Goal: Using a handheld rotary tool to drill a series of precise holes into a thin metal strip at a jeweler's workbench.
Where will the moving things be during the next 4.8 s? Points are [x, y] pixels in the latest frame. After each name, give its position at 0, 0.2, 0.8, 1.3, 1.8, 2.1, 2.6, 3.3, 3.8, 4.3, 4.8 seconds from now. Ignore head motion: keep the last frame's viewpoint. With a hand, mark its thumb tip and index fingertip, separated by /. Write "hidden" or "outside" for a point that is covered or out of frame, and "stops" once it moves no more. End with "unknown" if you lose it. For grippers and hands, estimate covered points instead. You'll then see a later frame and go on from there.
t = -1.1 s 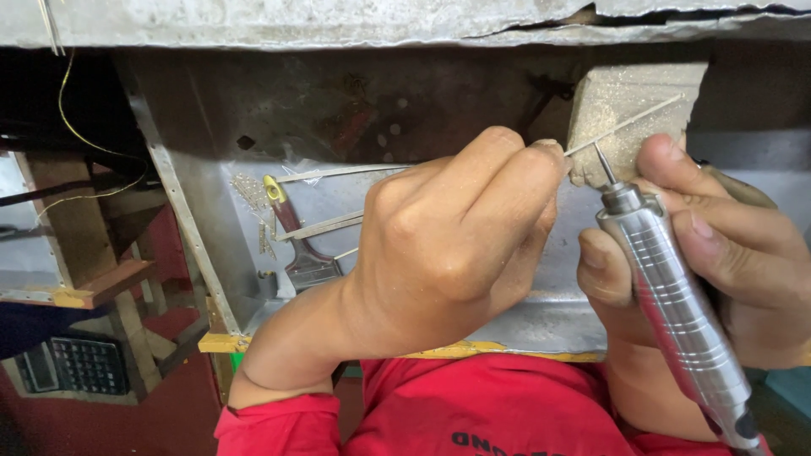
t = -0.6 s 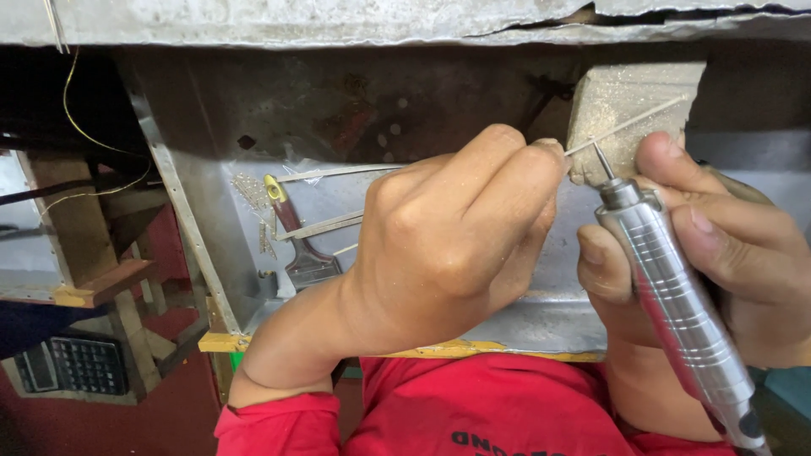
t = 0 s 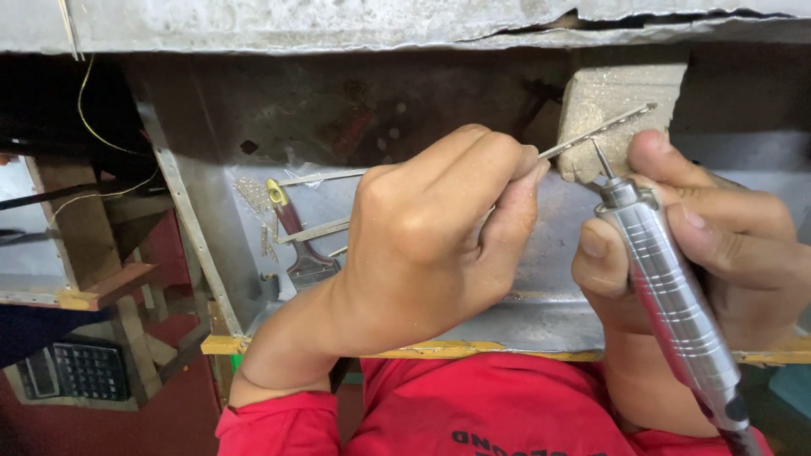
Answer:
silver rotary tool handpiece: [668, 298] [663, 297] [671, 297] [670, 297] [673, 298] [673, 297] [676, 300] [684, 300] [674, 300] stops
thin metal strip: [596, 132] [594, 130] [595, 131] [591, 133] [593, 135] [595, 135] [596, 139] [583, 144] stops
left hand: [518, 165]/[511, 197] [514, 172]/[518, 191] [510, 175]/[516, 195] [509, 180]/[507, 203] [512, 180]/[513, 197] [512, 177]/[508, 204] [513, 179]/[509, 207] [508, 174]/[500, 208] [500, 181]/[500, 205] [501, 181]/[492, 212] [501, 183]/[488, 213]
right hand: [596, 216]/[704, 216] [589, 222]/[693, 216] [594, 224]/[699, 203] [593, 228]/[691, 206] [595, 227]/[700, 200] [599, 222]/[689, 201] [602, 227]/[698, 203] [607, 224]/[705, 196] [595, 226]/[699, 206] stops

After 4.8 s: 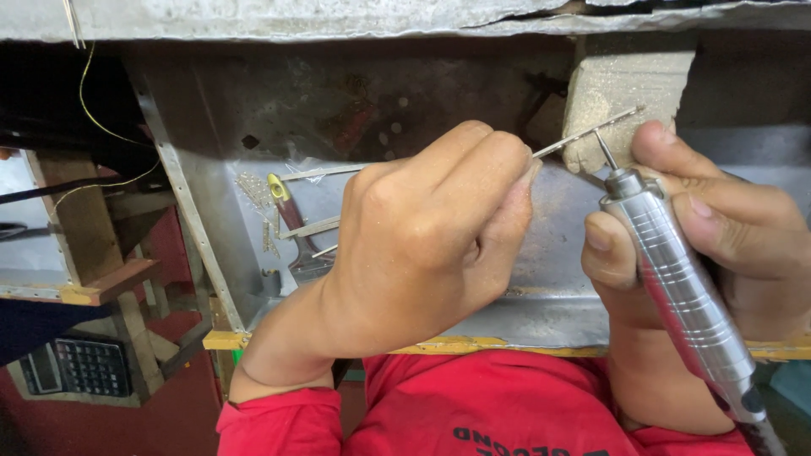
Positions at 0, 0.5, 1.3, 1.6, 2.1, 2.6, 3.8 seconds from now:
thin metal strip: [587, 132] [584, 132] [580, 137] [574, 140] [574, 141] [575, 141] [560, 141]
left hand: [505, 171]/[492, 202] [503, 173]/[486, 206] [500, 171]/[498, 202] [488, 173]/[486, 203] [483, 180]/[475, 217] [482, 182]/[476, 215] [478, 179]/[470, 210]
right hand: [606, 220]/[709, 196] [601, 221]/[700, 197] [607, 214]/[689, 188] [612, 209]/[714, 197] [607, 209]/[703, 206] [606, 210]/[707, 198] [605, 193]/[702, 198]

